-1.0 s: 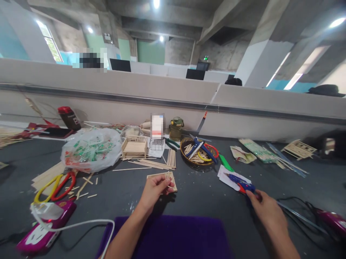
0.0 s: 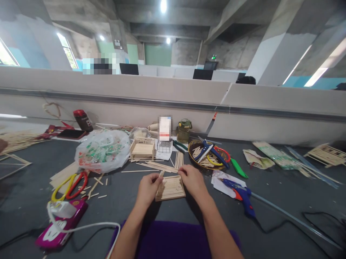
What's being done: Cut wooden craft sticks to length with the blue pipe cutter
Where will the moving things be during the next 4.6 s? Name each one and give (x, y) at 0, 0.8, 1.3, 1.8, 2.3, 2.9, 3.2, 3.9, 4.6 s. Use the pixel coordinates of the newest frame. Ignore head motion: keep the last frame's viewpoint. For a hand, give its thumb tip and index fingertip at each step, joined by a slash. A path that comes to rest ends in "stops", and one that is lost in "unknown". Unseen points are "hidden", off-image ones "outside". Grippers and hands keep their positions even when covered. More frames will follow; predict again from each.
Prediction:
right hand: (181, 172)/(179, 174) (185, 177)/(182, 179) (181, 183)/(178, 185) (171, 184)/(162, 182) (184, 182)/(180, 185) (182, 184)/(177, 188) (174, 186)/(168, 189) (183, 180)/(175, 179) (184, 180)/(178, 183)

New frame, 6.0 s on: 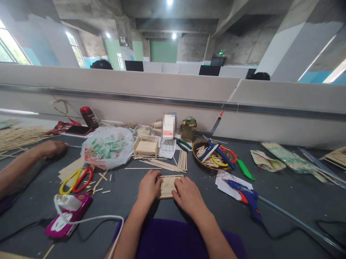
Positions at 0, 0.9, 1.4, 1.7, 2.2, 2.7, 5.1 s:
left hand: (160, 179)/(162, 175) (153, 172)/(155, 168) (155, 170)/(158, 166) (153, 169)/(155, 166) (154, 174)/(158, 174) (145, 170)/(148, 169) (143, 161)/(145, 160)
right hand: (175, 191)/(176, 189) (219, 154)/(217, 152) (225, 150)/(225, 151) (224, 151)/(225, 152) (221, 149)/(223, 148) (174, 167)/(175, 169) (183, 163)/(186, 163)

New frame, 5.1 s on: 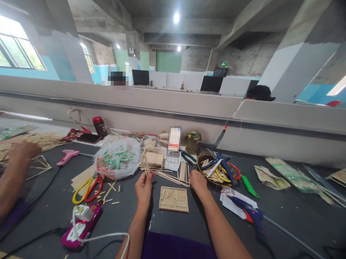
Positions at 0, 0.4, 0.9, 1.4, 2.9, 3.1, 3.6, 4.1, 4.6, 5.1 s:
flat wooden stick panel: (174, 199) (174, 199) (174, 199) (174, 199) (167, 199) (156, 198) (150, 196) stops
bunch of long wooden sticks: (146, 166) (151, 173) (153, 170) (158, 168) (157, 163) (158, 164) (173, 167) (179, 171) (184, 175) (185, 175)
long wooden craft stick: hidden hidden (192, 171) (190, 175) (184, 189) (176, 190) (189, 174) (195, 174) (187, 174) hidden
left hand: (152, 174)/(153, 172) (157, 176)/(156, 173) (159, 176)/(159, 175) (167, 170)/(163, 169) (164, 170)/(164, 168) (165, 171)/(165, 168) (178, 174)/(179, 174) unknown
right hand: (189, 176)/(191, 177) (189, 177)/(191, 176) (190, 176)/(188, 179) (186, 175)/(185, 178) (181, 189)/(181, 191) (172, 190)/(172, 191) (185, 183)/(183, 183) (188, 185)/(187, 184) (186, 188)/(180, 185) (186, 193)/(180, 194)

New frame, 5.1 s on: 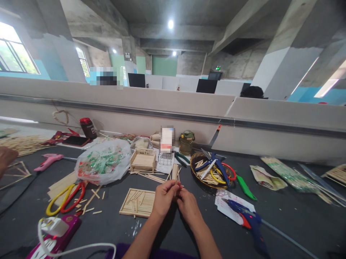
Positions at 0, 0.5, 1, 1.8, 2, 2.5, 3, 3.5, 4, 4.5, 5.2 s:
blue pipe cutter: (216, 163) (216, 163) (216, 163) (216, 163) (216, 163) (214, 163) (232, 147) (177, 177) (182, 183) (198, 180) (198, 179)
bunch of long wooden sticks: (176, 178) (178, 179) (176, 180) (176, 178) (176, 178) (176, 177) (176, 177) (169, 175) (173, 178) (176, 178) (172, 181)
white pen: (208, 169) (208, 169) (208, 169) (211, 164) (205, 162) (204, 176) stops
left hand: (178, 186)/(181, 185) (179, 188)/(182, 188) (179, 187)/(181, 189) (179, 186)/(181, 188) (179, 186)/(181, 189) (178, 187)/(181, 189) (180, 185)/(181, 187) (172, 179)/(173, 182) (179, 186)/(180, 183) (179, 185)/(183, 189) (178, 187)/(179, 183)
right hand: (178, 198)/(170, 199) (178, 202)/(171, 201) (196, 183)/(192, 182) (211, 168)/(208, 168) (210, 172)/(206, 173) (220, 171)/(222, 167) (231, 157)/(229, 155) (188, 183)/(187, 176) (175, 187)/(180, 175) (190, 187)/(191, 176) (190, 190)/(191, 176)

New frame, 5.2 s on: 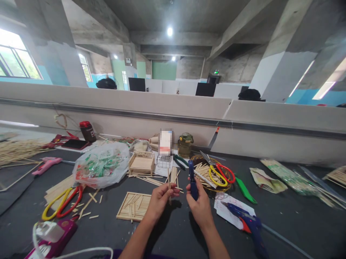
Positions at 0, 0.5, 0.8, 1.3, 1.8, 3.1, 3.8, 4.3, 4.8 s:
blue pipe cutter: (192, 181) (191, 182) (190, 182) (185, 186) (179, 189) (175, 194) (178, 192) (176, 196) (176, 195)
bunch of long wooden sticks: (170, 184) (172, 184) (172, 184) (169, 183) (168, 175) (164, 188) stops
left hand: (175, 190)/(177, 186) (176, 191)/(179, 193) (175, 191)/(179, 194) (173, 187)/(175, 192) (168, 185)/(170, 190) (165, 191)/(166, 200) (169, 189)/(172, 193) (168, 190)/(167, 201) (168, 190)/(169, 197)
right hand: (188, 193)/(189, 178) (188, 195)/(190, 178) (188, 195)/(190, 178) (190, 199)/(188, 180) (190, 204)/(184, 184) (187, 210)/(177, 191) (187, 209)/(178, 196) (181, 212)/(174, 203) (183, 213)/(175, 205)

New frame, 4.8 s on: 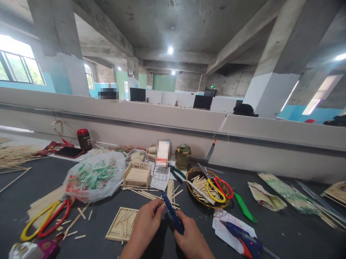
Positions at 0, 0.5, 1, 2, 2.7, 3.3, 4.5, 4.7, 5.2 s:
bunch of long wooden sticks: (161, 202) (161, 202) (161, 203) (164, 195) (164, 195) (163, 198) stops
left hand: (164, 205)/(165, 214) (163, 204)/(162, 214) (164, 204)/(162, 214) (163, 206)/(165, 212) (163, 209)/(169, 206) (163, 205)/(161, 216) (163, 205)/(162, 213) stops

